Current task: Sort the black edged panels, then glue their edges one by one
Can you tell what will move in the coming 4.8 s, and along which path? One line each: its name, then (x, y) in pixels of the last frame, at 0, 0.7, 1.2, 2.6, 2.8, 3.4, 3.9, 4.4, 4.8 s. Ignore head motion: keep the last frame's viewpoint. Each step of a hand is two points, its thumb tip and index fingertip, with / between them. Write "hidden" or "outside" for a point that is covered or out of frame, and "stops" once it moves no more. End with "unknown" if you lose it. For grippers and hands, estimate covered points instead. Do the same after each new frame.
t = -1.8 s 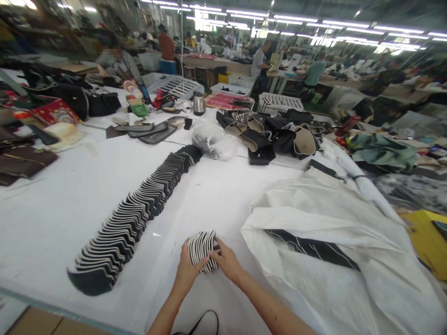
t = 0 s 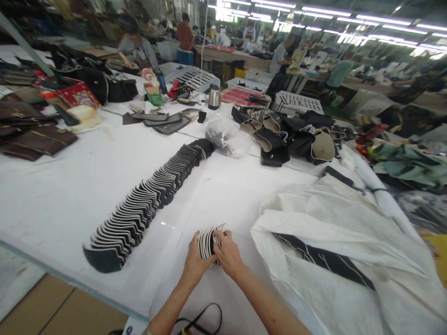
small stack of black edged panels: (108, 248) (108, 248) (108, 248) (111, 248) (109, 250) (112, 247) (109, 246) (111, 244) (113, 240)
left hand: (216, 252)/(198, 231) (215, 253)/(199, 231) (213, 254)/(199, 232) (100, 244)/(89, 253) (97, 246)/(83, 252) (101, 238)/(86, 247) (97, 243)/(93, 232) (98, 242)/(108, 234) (117, 229)/(110, 231)
right hand: (217, 243)/(214, 234) (216, 244)/(211, 236) (210, 244)/(210, 240) (204, 244)/(210, 239) stops

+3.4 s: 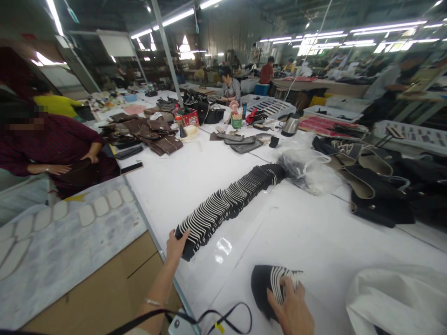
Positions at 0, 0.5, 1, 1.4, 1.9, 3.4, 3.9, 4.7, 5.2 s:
stack of black edged panels: (272, 287) (273, 286) (273, 287) (273, 286) (269, 282) (297, 307) outside outside outside
small stack of black edged panels: (189, 238) (190, 237) (191, 236) (193, 233) (179, 243) (285, 287) hidden hidden hidden
left hand: (188, 228)/(174, 229) (185, 230)/(183, 220) (186, 231)/(191, 226) (199, 225)/(193, 225) (182, 236)/(153, 234) (268, 266)/(263, 260) outside outside outside
right hand: (273, 286)/(278, 282) (274, 286)/(279, 283) (273, 287)/(279, 283) (274, 287)/(278, 283) (267, 287)/(285, 262) (305, 317)/(290, 284) outside outside outside

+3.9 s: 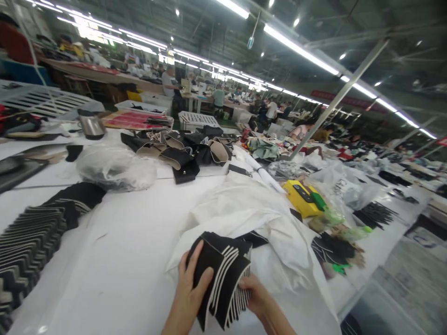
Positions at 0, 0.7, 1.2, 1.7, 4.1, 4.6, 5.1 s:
stack of black edged panels: (222, 277) (232, 218) (236, 222) (236, 220) hidden hidden hidden
large stack of black edged panels: (17, 261) (17, 261) (17, 261) (17, 261) outside hidden hidden
large white sack: (255, 247) (255, 247) (255, 247) (263, 220) hidden hidden hidden
left hand: (202, 265)/(197, 245) (233, 203)/(223, 194) (228, 218)/(220, 205) (228, 229)/(222, 209) unknown
right hand: (239, 287)/(223, 268) (241, 211)/(234, 212) (250, 211)/(248, 213) (256, 177)/(255, 174) outside outside unknown

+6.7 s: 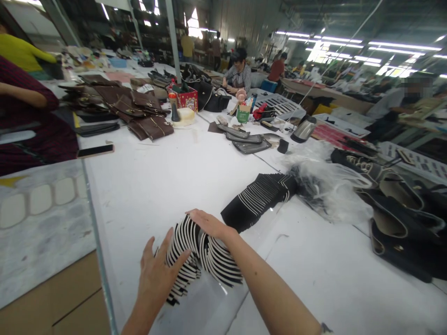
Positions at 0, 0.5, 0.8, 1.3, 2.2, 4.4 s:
large stack of black edged panels: (192, 255) (191, 251) (183, 252) (184, 254) (183, 255) hidden
bundle of black edged panels: (222, 258) (222, 252) (222, 254) (225, 255) (223, 257) (280, 282)
left hand: (183, 247)/(166, 230) (197, 238)/(176, 222) stops
right hand: (190, 215)/(183, 215) (202, 211)/(201, 203) (226, 266)/(223, 234) (225, 247)/(221, 244) (225, 261)/(219, 245) (298, 273)/(293, 257)

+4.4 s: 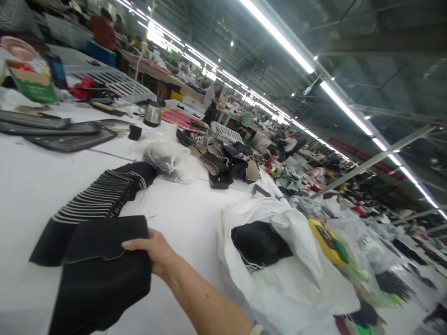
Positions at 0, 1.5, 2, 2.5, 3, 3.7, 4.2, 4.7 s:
right hand: (118, 249)/(124, 237) (130, 275)/(129, 265) outside outside outside outside outside outside

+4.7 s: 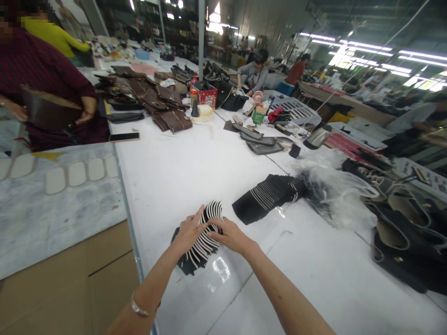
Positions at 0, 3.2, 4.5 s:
large stack of black edged panels: (200, 236) (194, 251) (189, 247)
left hand: (205, 221)/(203, 206) (200, 230)/(195, 213) (193, 233)/(183, 221)
right hand: (211, 232)/(207, 226) (319, 319)/(309, 302) (195, 249)/(192, 241)

